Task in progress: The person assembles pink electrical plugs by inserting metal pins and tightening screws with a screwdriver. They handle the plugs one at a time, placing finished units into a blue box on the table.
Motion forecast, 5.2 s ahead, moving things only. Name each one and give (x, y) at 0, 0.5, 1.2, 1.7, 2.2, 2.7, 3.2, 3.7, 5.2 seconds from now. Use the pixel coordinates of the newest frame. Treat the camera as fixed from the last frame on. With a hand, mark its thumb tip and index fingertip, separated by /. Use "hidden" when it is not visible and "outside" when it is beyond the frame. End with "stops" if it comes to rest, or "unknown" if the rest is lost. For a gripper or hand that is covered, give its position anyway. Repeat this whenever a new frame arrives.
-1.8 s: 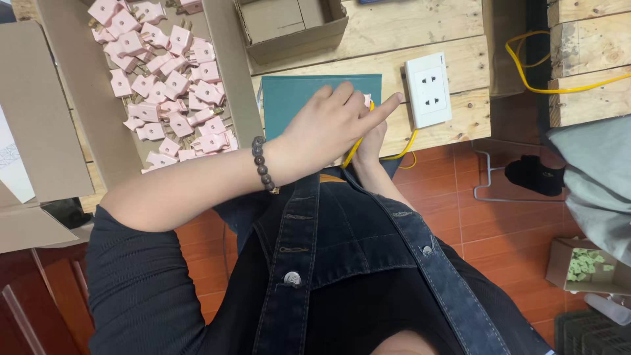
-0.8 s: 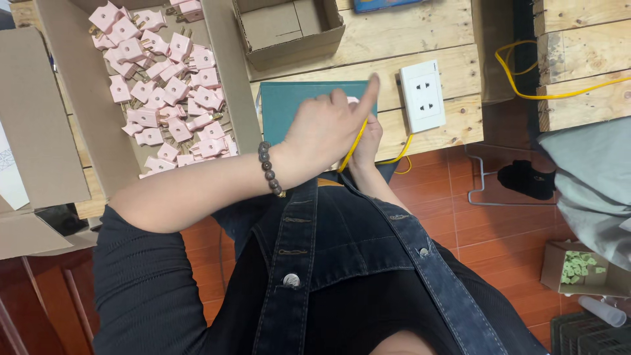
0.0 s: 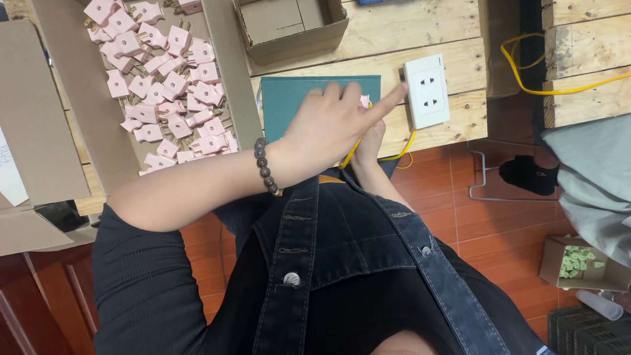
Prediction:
pink plug body: (365, 102) (364, 102) (366, 101) (356, 103) (357, 103) (357, 103) (352, 110) (342, 109) (365, 101)
yellow and blue screwdriver: hidden hidden (366, 126) (314, 104) (301, 114) (295, 106) stops
yellow cable: (352, 153) (354, 151) (348, 161) (358, 145) (359, 145) (357, 144) (341, 148) (328, 152) (340, 161)
left hand: (350, 114)/(404, 89) (340, 119)/(401, 86) (350, 123)/(396, 124) (311, 118)/(328, 108) (309, 120)/(313, 121) (341, 122)/(347, 115) (339, 110)/(351, 117) (339, 111)/(344, 109) (365, 106)/(367, 93)
right hand: (397, 152)/(391, 153) (398, 160)/(393, 164) (357, 105)/(354, 116) (363, 102)/(361, 104) (363, 104)/(361, 103) (359, 106)/(360, 108) (345, 118)/(358, 111) (339, 116)/(342, 118) (379, 108)/(376, 98)

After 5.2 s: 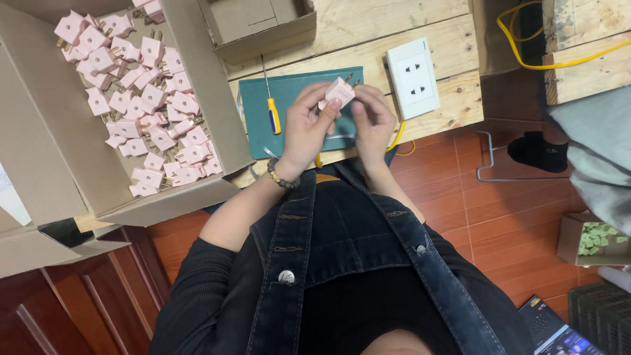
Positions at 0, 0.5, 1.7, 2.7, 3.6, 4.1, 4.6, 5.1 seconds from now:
pink plug body: (338, 95) (319, 36) hidden hidden hidden (363, 69) (314, 97) (315, 96)
white power socket: (413, 79) (411, 78) (337, 102) (342, 105) (324, 87) (344, 108) (392, 70) (417, 68)
yellow cable: (318, 160) (309, 136) (291, 144) (304, 150) (321, 160) (320, 150) (314, 147) (316, 144)
left hand: (339, 101)/(340, 87) (323, 43)/(322, 25) (331, 77)/(331, 82) (326, 84)/(330, 82) (367, 98)/(358, 98) (359, 74)/(343, 67) (305, 101)/(317, 94) (309, 100)/(318, 98)
right hand: (354, 101)/(352, 91) (392, 97)/(448, 72) (324, 121)/(360, 77) (329, 121)/(354, 81) (334, 118)/(352, 93) (326, 116)/(347, 92) (373, 94)/(421, 68) (396, 81)/(453, 72)

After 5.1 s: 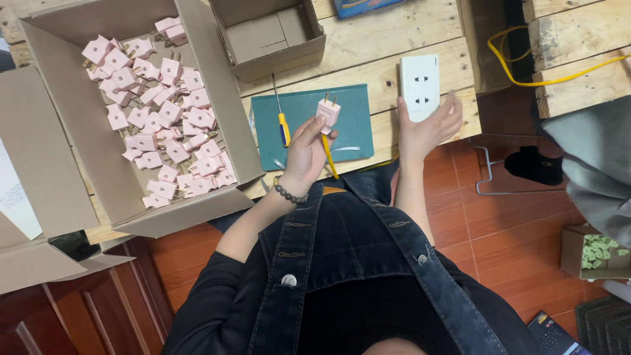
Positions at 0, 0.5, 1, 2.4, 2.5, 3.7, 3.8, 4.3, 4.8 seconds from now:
pink plug body: (327, 112) (325, 102) (329, 99) (340, 109) (341, 110) (341, 110) (343, 109) (347, 108) (341, 108)
yellow and blue screwdriver: (281, 116) (281, 116) (281, 116) (282, 102) (287, 111) (332, 119) (326, 123) (320, 123) (289, 120)
yellow cable: (328, 156) (327, 149) (328, 146) (337, 150) stops
left hand: (321, 116)/(330, 113) (324, 106)/(326, 95) (325, 107)/(325, 93) (286, 127)/(283, 105) (286, 125)/(283, 101) (334, 136)/(315, 133) (339, 141)/(323, 114) (323, 141)/(318, 113) (285, 120)/(284, 120)
right hand: (400, 99)/(453, 90) (332, 105)/(324, 96) (332, 100)/(343, 87) (347, 109)/(334, 112) (348, 109)/(334, 112) (342, 108)/(335, 106) (345, 108)/(340, 105) (350, 109)/(345, 105) (340, 108)/(340, 102)

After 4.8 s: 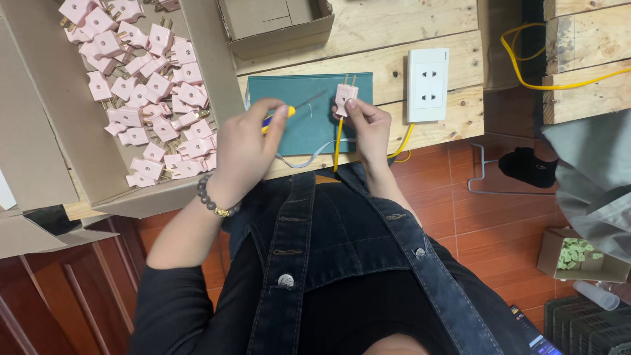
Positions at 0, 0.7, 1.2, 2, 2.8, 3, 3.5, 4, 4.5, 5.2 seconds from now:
pink plug body: (345, 99) (322, 94) (333, 90) (331, 97) (336, 97) (334, 99) (328, 100) (318, 103) (316, 110) (320, 111)
pink plug cover half: hidden hidden hidden hidden (345, 94) (344, 96) (344, 98) (360, 97) (344, 95) (344, 95)
yellow and blue screwdriver: (289, 111) (271, 107) (276, 102) (289, 88) stops
yellow cable: (338, 144) (334, 161) (337, 142) (339, 145) (339, 142) (340, 141) (338, 139) (335, 139) (334, 143) (334, 146)
brass plug pin: hidden hidden hidden hidden hidden hidden (330, 85) (321, 91) (319, 97) (325, 101)
brass plug pin: hidden hidden hidden hidden hidden hidden (326, 81) (315, 87) (313, 92) (320, 97)
left hand: (284, 111)/(284, 110) (276, 122)/(273, 103) (282, 120)/(280, 102) (341, 116)/(331, 80) (344, 113)/(339, 75) (342, 113)/(331, 78) (337, 117)/(322, 87) (330, 122)/(311, 94) (330, 130)/(309, 101) (330, 130)/(316, 102)
right hand: (344, 98)/(344, 92) (315, 104)/(327, 90) (327, 94)/(337, 83) (338, 98)/(333, 95) (345, 101)/(340, 92) (345, 101)/(340, 94) (352, 101)/(342, 95) (367, 95)/(366, 90) (341, 103)/(341, 98) (326, 109)/(328, 103)

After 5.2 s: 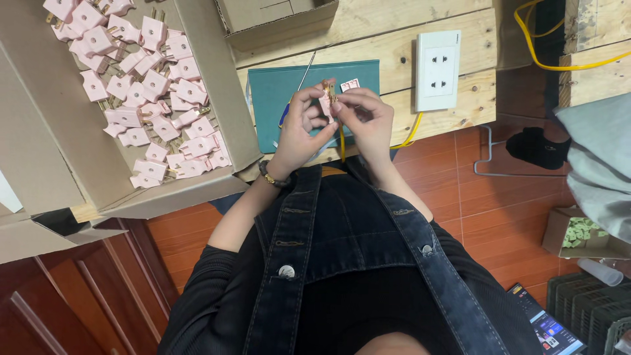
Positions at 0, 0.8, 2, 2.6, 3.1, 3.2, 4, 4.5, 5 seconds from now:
pink plug body: (326, 106) (324, 108) (318, 106) (308, 104) (314, 102) (313, 104) (312, 103) (314, 89) (318, 82)
brass plug pin: (332, 95) (327, 88) (330, 101) (328, 77) stops
brass plug pin: (326, 90) (323, 85) (316, 85) (306, 85) (315, 85) (316, 87) (321, 94) (335, 85) (359, 88)
left hand: (338, 124)/(323, 96) (337, 121)/(321, 92) (329, 119)/(312, 88) (323, 112)/(307, 91) (326, 114)/(314, 90) (327, 115)/(315, 91) (323, 111)/(307, 100) (316, 94)/(321, 89) (315, 85)/(320, 82)
right hand: (333, 104)/(335, 97) (327, 94)/(331, 81) (335, 95)/(334, 96) (329, 77)/(329, 80) (321, 91)/(317, 77) (324, 82)/(314, 74) (318, 90)/(320, 89) (337, 69)/(337, 74) (366, 77)/(365, 77)

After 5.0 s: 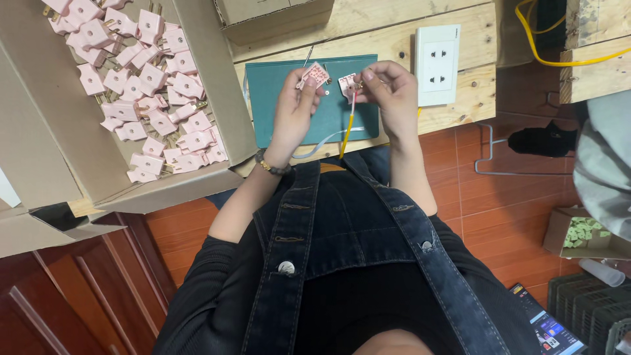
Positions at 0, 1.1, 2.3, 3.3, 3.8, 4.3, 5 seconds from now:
pink plug body: (314, 77) (288, 83) (322, 116) stops
yellow cable: (349, 130) (353, 137) (348, 148) (318, 147) (319, 143) (360, 128) (380, 103)
brass plug pin: (357, 84) (362, 91) (354, 96) (336, 71) stops
left hand: (312, 81)/(318, 78) (279, 88)/(274, 69) (360, 126)/(351, 118) (313, 122)/(316, 124) (316, 121)/(318, 114) (355, 95)/(357, 89) (309, 110)/(313, 106)
right hand: (364, 73)/(362, 73) (368, 81)/(367, 83) (357, 88)/(356, 82) (338, 59)/(335, 58) (347, 64)/(345, 62) (351, 128)/(362, 114) (384, 85)/(383, 79)

